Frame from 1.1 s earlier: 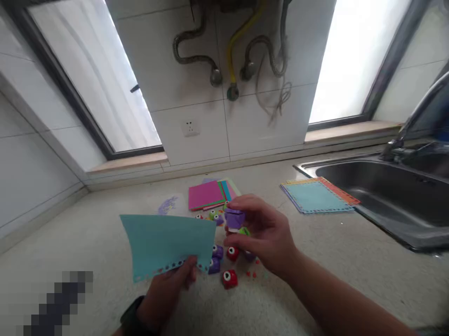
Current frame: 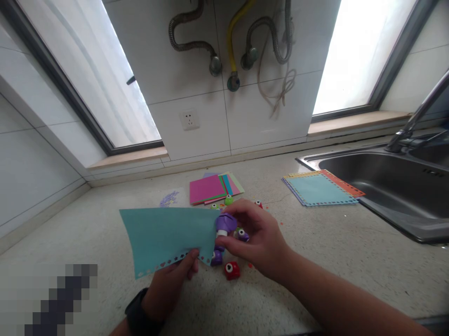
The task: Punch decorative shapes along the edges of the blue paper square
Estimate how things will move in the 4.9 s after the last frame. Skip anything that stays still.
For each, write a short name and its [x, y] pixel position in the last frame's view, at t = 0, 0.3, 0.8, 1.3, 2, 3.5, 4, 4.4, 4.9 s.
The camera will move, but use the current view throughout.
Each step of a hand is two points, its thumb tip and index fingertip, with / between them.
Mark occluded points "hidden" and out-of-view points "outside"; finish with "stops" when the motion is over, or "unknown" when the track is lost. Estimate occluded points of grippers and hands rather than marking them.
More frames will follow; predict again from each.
light blue paper square: [170, 238] [169, 235] [174, 227] [181, 217] [181, 217] [181, 216] [181, 216] [177, 215] [173, 215]
purple craft punch: [225, 225] [222, 223] [216, 234] [209, 240] [206, 247] [206, 248] [205, 249] [207, 243] [213, 228]
left hand: [196, 250]/[191, 276] [195, 248]/[191, 274] [196, 248]/[192, 273] [197, 247]/[192, 270] [197, 246]/[191, 270] [197, 247]/[192, 268] [198, 246]/[192, 268] [197, 246]/[191, 267] [193, 243]/[188, 268]
right hand: [217, 242]/[225, 216] [216, 238]/[218, 213] [208, 243]/[214, 230] [203, 240]/[213, 245] [198, 246]/[212, 252] [198, 247]/[213, 251] [196, 249]/[211, 250] [200, 245]/[212, 249] [208, 228]/[212, 229]

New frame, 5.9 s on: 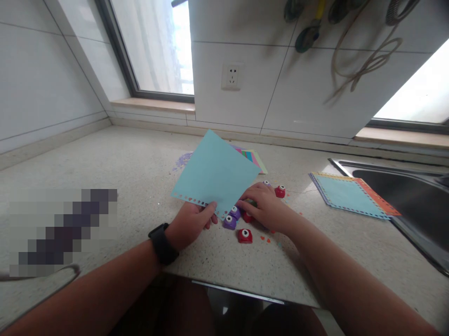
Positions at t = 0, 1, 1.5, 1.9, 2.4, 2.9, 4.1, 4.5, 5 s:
light blue paper square: [216, 174] [219, 175] [203, 170] [194, 166] [195, 167] [197, 168] [206, 178] [196, 187] [193, 190]
purple craft punch: [246, 197] [241, 205] [241, 205] [241, 205] [241, 205] [241, 205] [241, 205] [241, 205] hidden
purple craft punch: hidden [260, 212] [260, 212] [260, 212] [260, 212] [260, 212] [277, 167] [289, 181] [281, 189]
left hand: [217, 202]/[212, 223] [218, 203]/[213, 220] [212, 195]/[207, 204] [210, 190]/[202, 193] [210, 191]/[204, 195] [211, 191]/[204, 195] [219, 201]/[214, 220] [217, 205]/[210, 225] [216, 206]/[208, 227]
right hand: [238, 204]/[238, 207] [259, 185]/[251, 183] [285, 172]/[278, 163] [279, 176]/[273, 173] [265, 183]/[261, 188] [263, 211]/[257, 196] [290, 167]/[287, 162] [287, 198]/[306, 171] [280, 206]/[297, 179]

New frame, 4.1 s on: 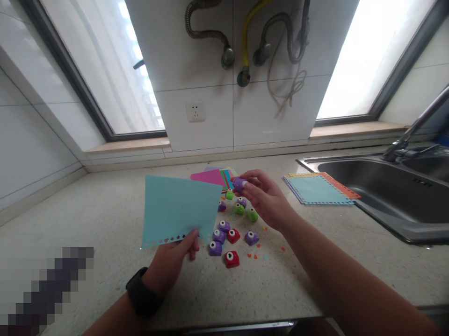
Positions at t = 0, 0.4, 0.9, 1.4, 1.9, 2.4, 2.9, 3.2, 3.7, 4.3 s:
light blue paper square: [181, 210] [173, 221] [171, 224] [174, 222] [186, 210] stops
purple craft punch: [239, 185] [244, 198] [240, 206] [231, 208] [223, 215] [217, 226] [214, 232] stops
left hand: [197, 229]/[195, 251] [197, 234]/[193, 257] [197, 235]/[192, 260] [198, 236]/[193, 259] [201, 237]/[192, 261] [201, 236]/[195, 257] [201, 235]/[199, 254] stops
right hand: [245, 185]/[244, 179] [240, 216]/[247, 190] [237, 224]/[242, 198] [228, 221]/[229, 201] [219, 217]/[224, 217] [214, 227]/[221, 232] [208, 232]/[217, 238] stops

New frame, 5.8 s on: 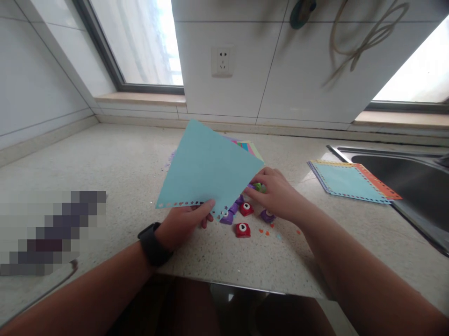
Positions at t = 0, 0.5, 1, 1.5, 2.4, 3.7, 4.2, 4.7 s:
light blue paper square: [207, 169] [218, 173] [219, 174] [219, 174] hidden [202, 170] [201, 172] [193, 173]
green craft punch: [247, 168] [247, 168] [247, 168] [247, 168] [247, 168] [251, 176] [260, 167] [275, 160]
left hand: [213, 201]/[204, 225] [217, 205]/[211, 215] stops
right hand: [244, 188]/[245, 189] [244, 190]/[244, 194] [256, 176]/[252, 184] [254, 174]/[252, 177] [259, 171]/[256, 170] [252, 177]/[248, 177] [262, 158]/[258, 168] [280, 171]/[283, 149]

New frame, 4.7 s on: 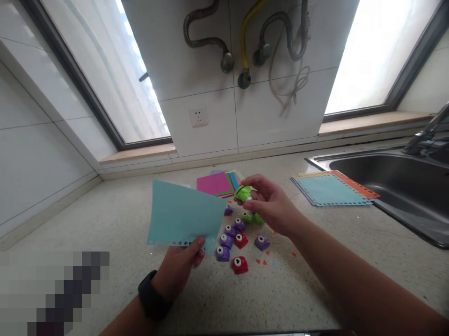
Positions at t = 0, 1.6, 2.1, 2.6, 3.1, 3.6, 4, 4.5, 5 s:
light blue paper square: [184, 217] [180, 223] [185, 221] [189, 218] [194, 216] stops
green craft punch: [243, 194] [241, 216] [240, 216] [233, 212] [224, 224] [219, 232] [217, 235] stops
right hand: [244, 205]/[245, 185] [236, 235]/[250, 213] [235, 235]/[248, 213] [228, 220]/[230, 208] [219, 227]/[226, 229] [214, 235]/[223, 239] [212, 237]/[222, 241] [210, 239]/[220, 242] [209, 239]/[223, 243]

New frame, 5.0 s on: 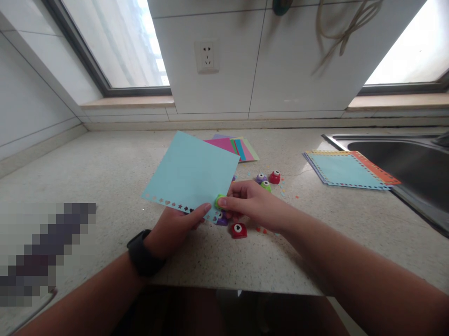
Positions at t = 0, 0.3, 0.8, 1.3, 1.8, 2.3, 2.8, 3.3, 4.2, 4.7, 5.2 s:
light blue paper square: [193, 175] [192, 175] [192, 176] [189, 176] [189, 170] [205, 173] [211, 176] [213, 176] [202, 171] [196, 169] [177, 167]
green craft punch: [220, 203] [220, 203] [221, 203] [223, 199] [242, 177] [254, 174] hidden hidden hidden [248, 179] [248, 179]
red craft punch: [274, 177] [274, 177] [274, 177] [274, 177] [274, 177] [274, 177] [274, 177] [274, 177] [274, 177] [275, 165] [260, 154]
left hand: [210, 203]/[207, 202] [210, 204]/[206, 203] [211, 205]/[209, 197] [209, 206]/[203, 210] [205, 203]/[196, 218] [204, 204]/[207, 207] [206, 205]/[212, 210] [207, 205]/[211, 212] [204, 199]/[202, 200] [205, 197]/[202, 201] [201, 191]/[198, 205]
right hand: [213, 203]/[227, 208] [213, 203]/[228, 208] [213, 204]/[224, 207] [216, 200]/[231, 204] [239, 174]/[242, 183] [248, 172]/[247, 180] [247, 171]/[250, 184] [249, 171]/[248, 176] [281, 159]/[277, 159] [271, 166]/[272, 164] [274, 149]/[268, 143]

